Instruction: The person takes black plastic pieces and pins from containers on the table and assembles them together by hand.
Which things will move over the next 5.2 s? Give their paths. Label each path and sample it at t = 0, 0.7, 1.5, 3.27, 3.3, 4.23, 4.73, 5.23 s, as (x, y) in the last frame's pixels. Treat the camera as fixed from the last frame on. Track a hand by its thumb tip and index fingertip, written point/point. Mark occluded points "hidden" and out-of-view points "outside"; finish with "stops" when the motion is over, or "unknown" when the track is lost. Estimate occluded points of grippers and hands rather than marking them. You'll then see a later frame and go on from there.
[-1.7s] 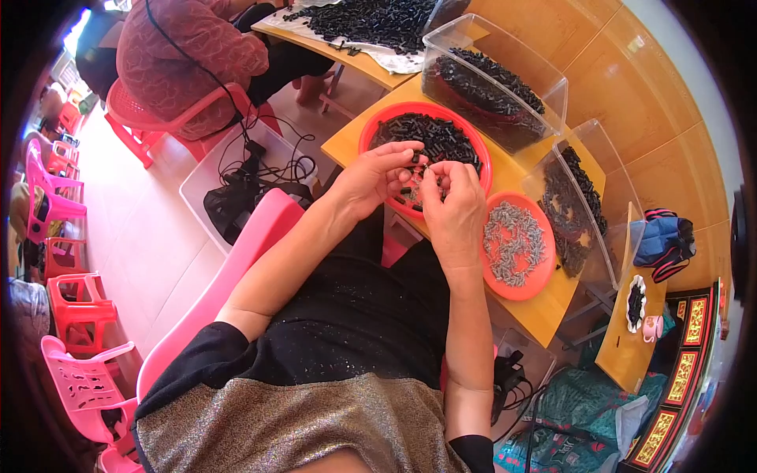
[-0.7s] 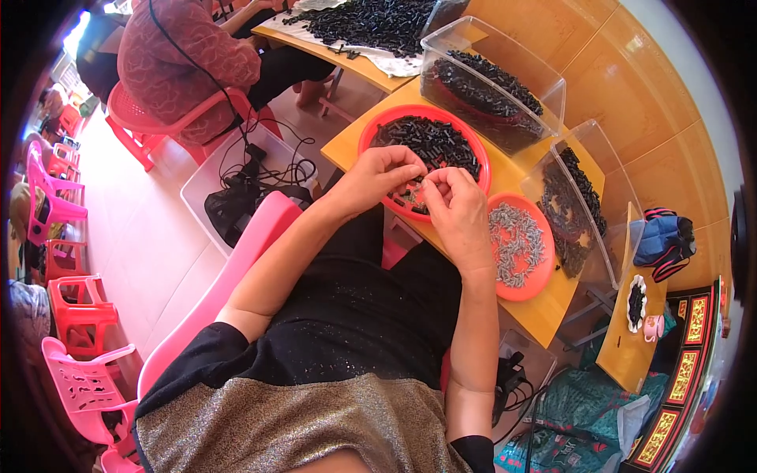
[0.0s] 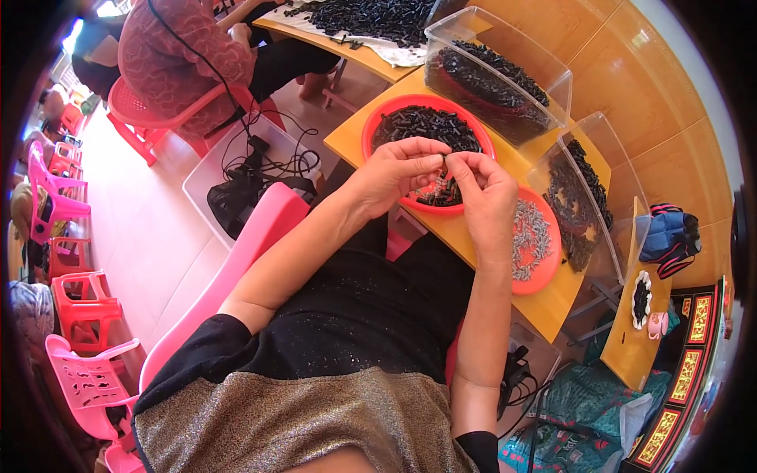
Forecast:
small black plastic tube: (445, 163) (409, 136) stops
small black plastic piece: hidden hidden hidden hidden hidden hidden (444, 151) (460, 143)
left hand: (437, 162)/(444, 158) (399, 140)/(411, 138) (397, 141)/(410, 140) (392, 139)/(405, 137) unknown
right hand: (453, 169)/(452, 169) (469, 190)/(470, 185) (483, 189)/(489, 188) (480, 186)/(477, 182) (481, 188)/(477, 184) (449, 158)/(452, 155) (449, 154)/(452, 156) (466, 151)/(467, 146)

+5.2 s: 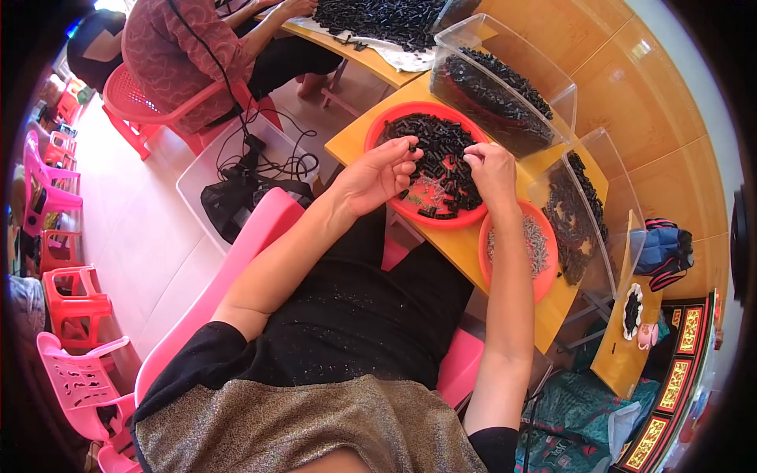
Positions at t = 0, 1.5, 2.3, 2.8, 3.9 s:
small black plastic tube: (412, 148) (434, 165) (441, 183) (426, 199) (423, 199)
small black plastic piece: (466, 156) (442, 175) (447, 182) hidden hidden
left hand: (402, 151)/(415, 149) (428, 167)/(442, 157) (441, 186)/(444, 160) (423, 202)/(427, 173) (415, 197)/(426, 211)
right hand: (471, 164)/(472, 159) (442, 189)/(454, 179) (436, 215)/(451, 180) (422, 232)/(432, 198) (416, 232)/(433, 197)

